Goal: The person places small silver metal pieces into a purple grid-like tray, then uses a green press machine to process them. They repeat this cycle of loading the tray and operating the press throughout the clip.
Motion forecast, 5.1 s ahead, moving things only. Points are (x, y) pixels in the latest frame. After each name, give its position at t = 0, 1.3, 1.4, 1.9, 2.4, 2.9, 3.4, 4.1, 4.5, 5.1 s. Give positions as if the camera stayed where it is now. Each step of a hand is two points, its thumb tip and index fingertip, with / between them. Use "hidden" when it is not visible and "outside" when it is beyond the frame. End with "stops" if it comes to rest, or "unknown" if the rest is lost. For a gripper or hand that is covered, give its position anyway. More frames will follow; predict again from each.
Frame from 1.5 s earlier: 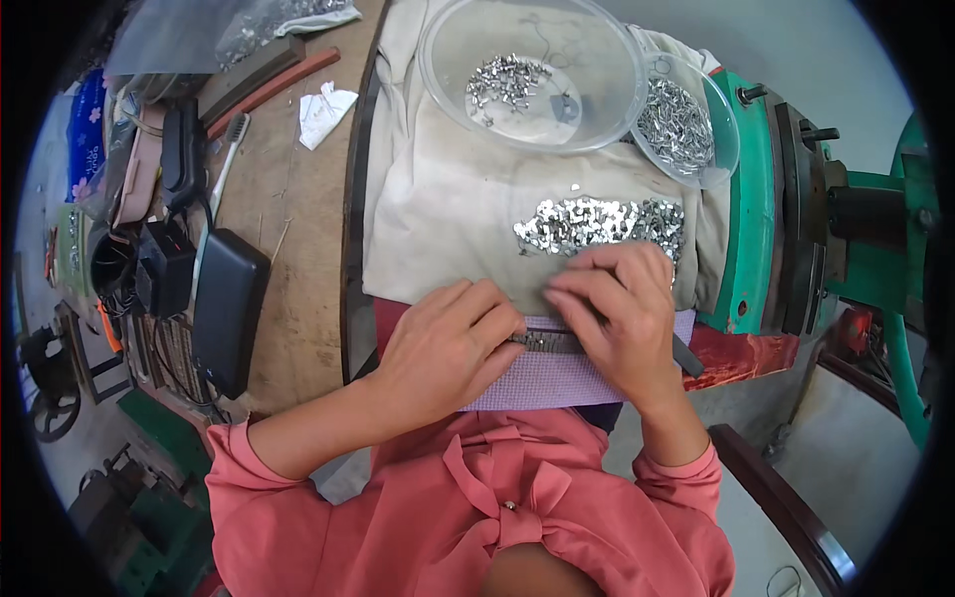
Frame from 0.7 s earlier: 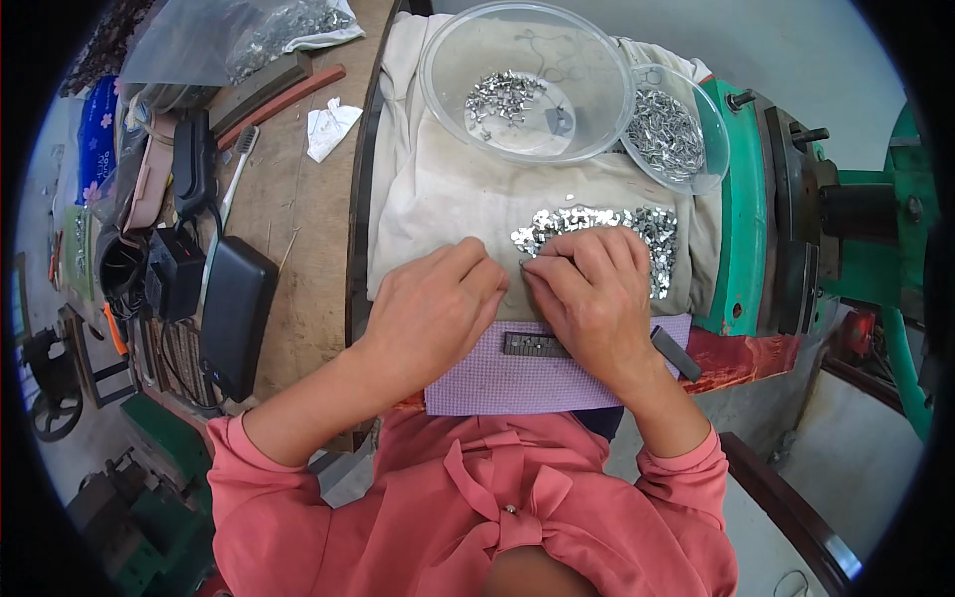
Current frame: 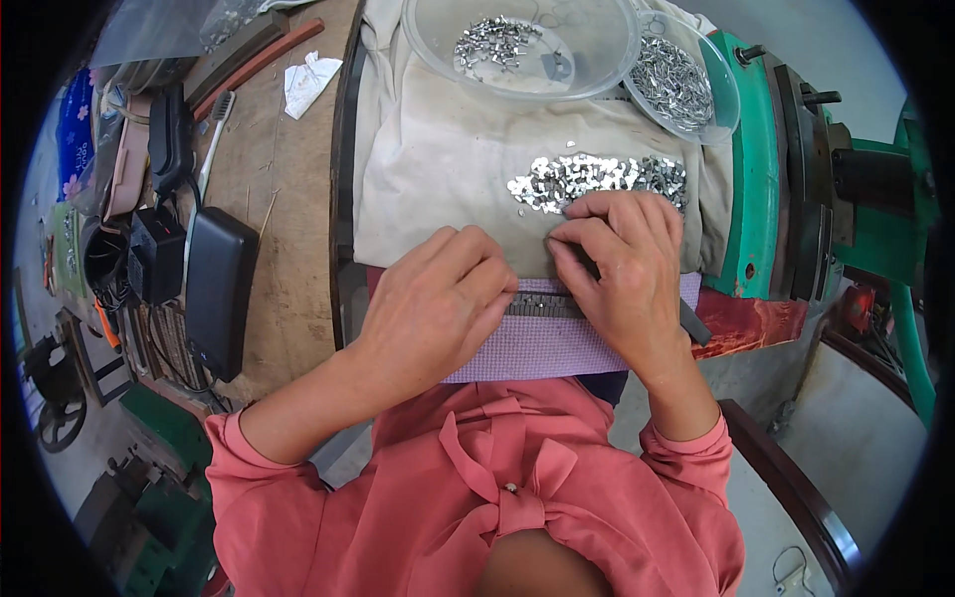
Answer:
dark slotted metal jig bar: (543, 306) (567, 307) (564, 308) (562, 308) (545, 307) (550, 306) (547, 307) (558, 307) stops
left hand: (493, 297)/(501, 286) (524, 313)/(523, 298) (525, 312)/(522, 299) (517, 323)/(519, 300) (516, 323)/(516, 302) (516, 315)/(511, 300) (511, 320)/(508, 301) (528, 319)/(529, 302) (488, 252)/(492, 230) (506, 211)/(501, 199)
right hand: (563, 248)/(571, 239) (600, 268)/(608, 256) (592, 269)/(599, 256) (587, 263)/(590, 252) (563, 319)/(578, 309) (552, 238)/(553, 225) (535, 226)/(543, 213) (536, 224)/(544, 209) (538, 217)/(543, 206) (579, 299)/(584, 287)

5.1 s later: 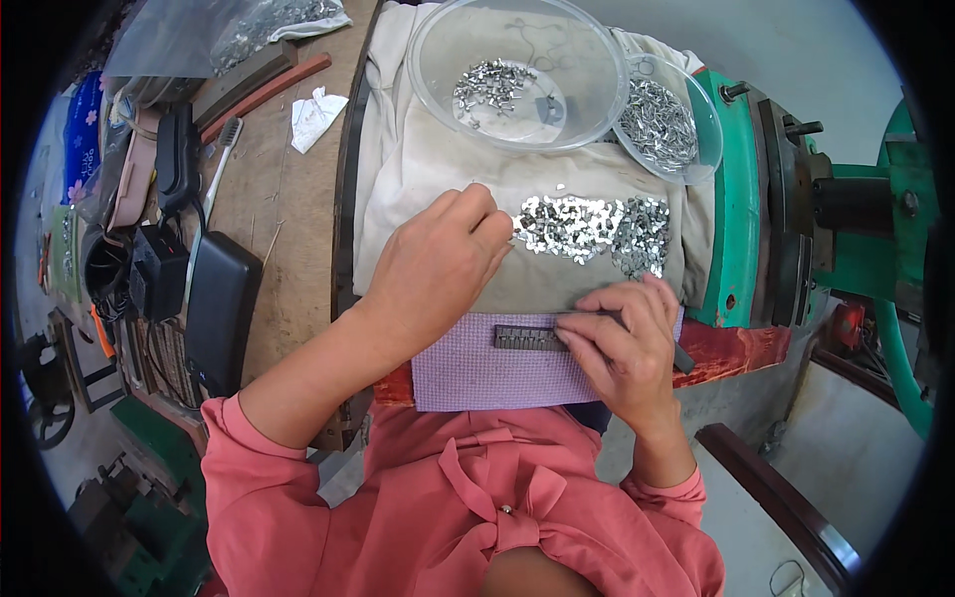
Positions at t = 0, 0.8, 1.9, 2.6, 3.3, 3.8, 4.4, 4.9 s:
dark slotted metal jig bar: (540, 339) (540, 339) (540, 339) (540, 339) (540, 339) (563, 339) (553, 341) (555, 341)
left hand: (498, 249)/(494, 238) (492, 250)/(490, 236) (488, 320)/(489, 307) (494, 324)/(500, 311) (546, 347)/(553, 333) (537, 348)/(542, 331) (524, 356)/(536, 331) (528, 350)/(532, 337)
right hand: (567, 332)/(571, 320) (534, 248)/(538, 238) (556, 262)/(559, 252) (590, 272)/(597, 264) (592, 301)/(601, 292) (594, 292)/(601, 280) (577, 262)/(588, 253) (592, 348)/(602, 341)

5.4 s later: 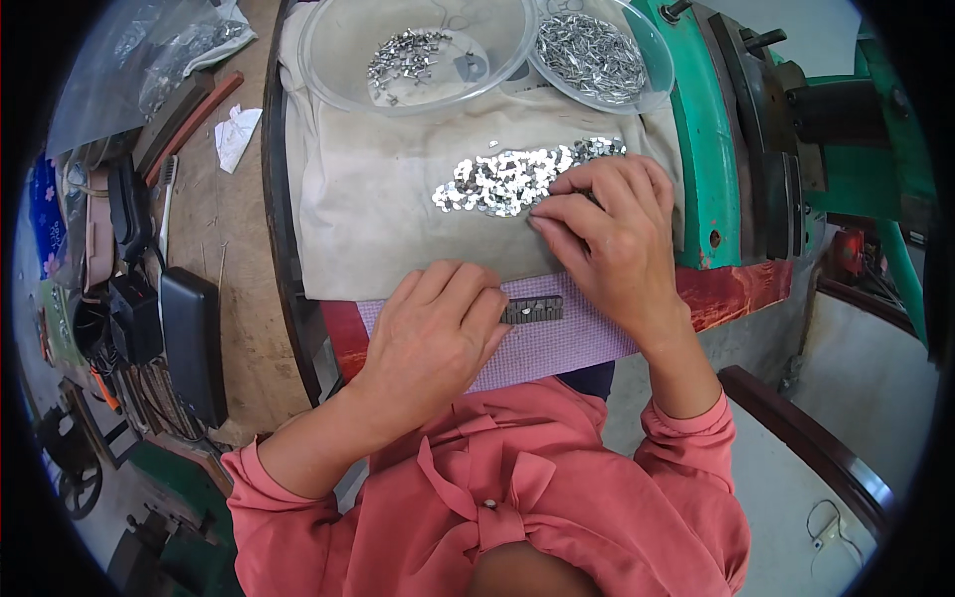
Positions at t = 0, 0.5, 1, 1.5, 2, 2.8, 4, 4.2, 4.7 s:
dark slotted metal jig bar: (521, 310) (539, 310) (534, 309) (523, 310) (529, 309) (529, 310) (540, 310) stops
left hand: (495, 336)/(499, 305) (515, 324)/(515, 308) (508, 327)/(505, 309) (497, 321)/(496, 308) (501, 324)/(503, 312) (503, 330)/(500, 313) (520, 329)/(517, 310) stops
right hand: (547, 225)/(552, 214) (551, 221)/(555, 213) (563, 307)/(570, 292) (546, 320)/(548, 306) (562, 244)/(566, 231) (545, 246)/(544, 240) (562, 315)/(570, 306) (562, 318)/(566, 308) (577, 323)/(580, 312)

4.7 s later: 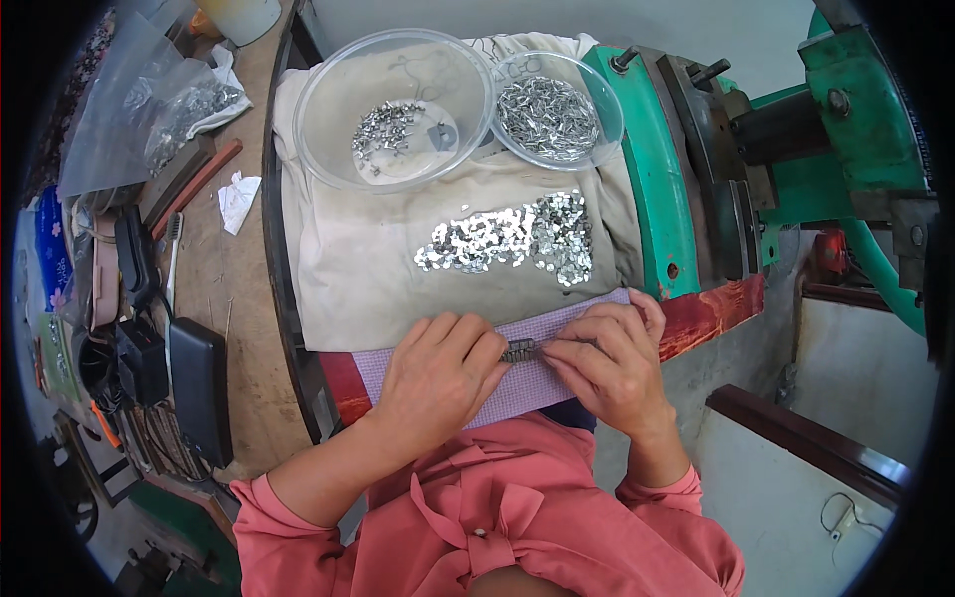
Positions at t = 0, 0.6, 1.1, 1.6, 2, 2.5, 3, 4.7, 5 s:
dark slotted metal jig bar: (516, 351) (515, 352) (516, 351) (513, 352) (512, 349) (512, 352) (514, 351) (482, 316) (482, 316)
left hand: (498, 370)/(495, 350) (496, 366)/(493, 351) (498, 368)/(495, 350) (500, 372)/(501, 346) (499, 369)/(503, 338) (495, 373)/(501, 341) (497, 367)/(495, 355) (418, 338)/(420, 311) (420, 337)/(419, 309)
right hand: (553, 361)/(553, 351) (541, 352)/(542, 344) (543, 358)/(540, 349) (538, 319)/(535, 309) (528, 303)/(531, 299) (544, 349)/(548, 340) (537, 357)/(538, 351) (539, 324)/(545, 298) (536, 327)/(543, 298)

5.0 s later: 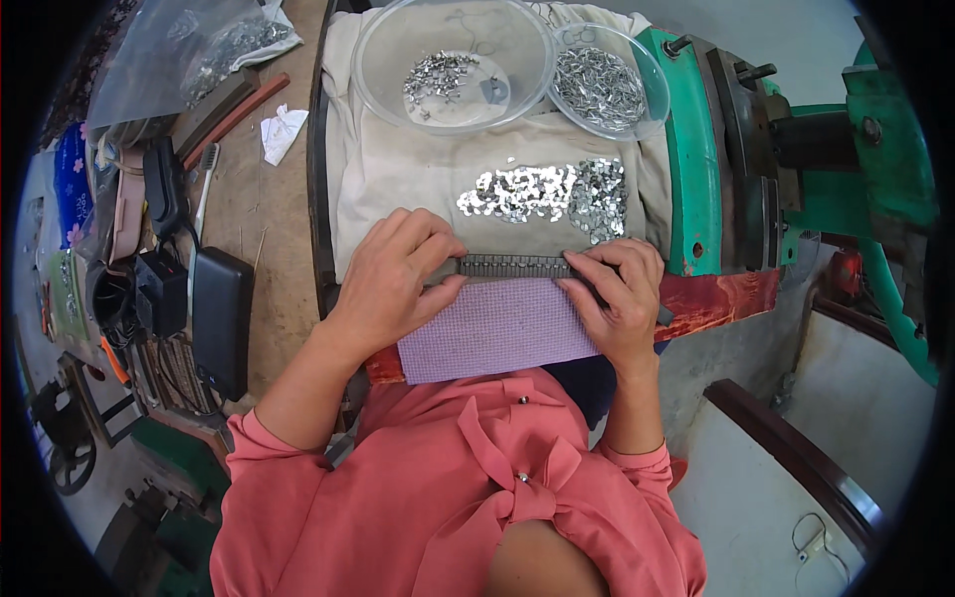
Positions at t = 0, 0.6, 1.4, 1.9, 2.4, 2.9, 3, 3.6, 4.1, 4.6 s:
left hand: (449, 281)/(452, 253) (456, 275)/(455, 244) (450, 289)/(454, 253) (441, 303)/(447, 260) (443, 290)/(447, 250) (445, 297)/(449, 265) (448, 295)/(453, 265) (598, 86)/(593, 56) (599, 70)/(596, 60) (599, 51)/(591, 49)
right hand: (562, 284)/(572, 257) (542, 265)/(544, 261) (529, 269)/(533, 258) (550, 249)/(559, 238) (579, 111)/(573, 90) (571, 105)/(565, 97) (574, 106)/(571, 98) (603, 73)/(596, 73) (619, 59)/(603, 61) (628, 56)/(602, 47)

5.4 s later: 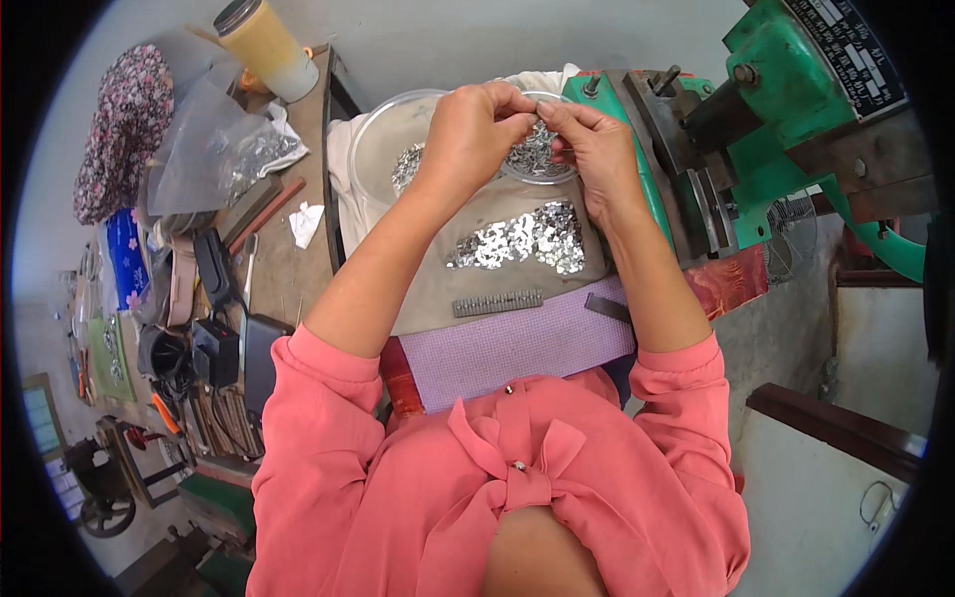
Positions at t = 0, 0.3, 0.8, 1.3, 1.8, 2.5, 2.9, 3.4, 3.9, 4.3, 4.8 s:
dark slotted metal jig bar: (497, 303) (497, 303) (507, 302) (517, 300) (486, 312) (469, 314) (454, 318) stops
left hand: (526, 118)/(527, 113) (513, 152)/(515, 130) (482, 319)/(494, 295) (493, 324)/(506, 295) (460, 334)/(463, 304) (442, 335)/(428, 315) stops
right hand: (539, 104)/(536, 110) (545, 147)/(545, 153) (518, 278)/(523, 273) (522, 277)/(527, 271) (522, 282)/(526, 275) (473, 298)/(475, 292) (456, 313)/(462, 302) stops

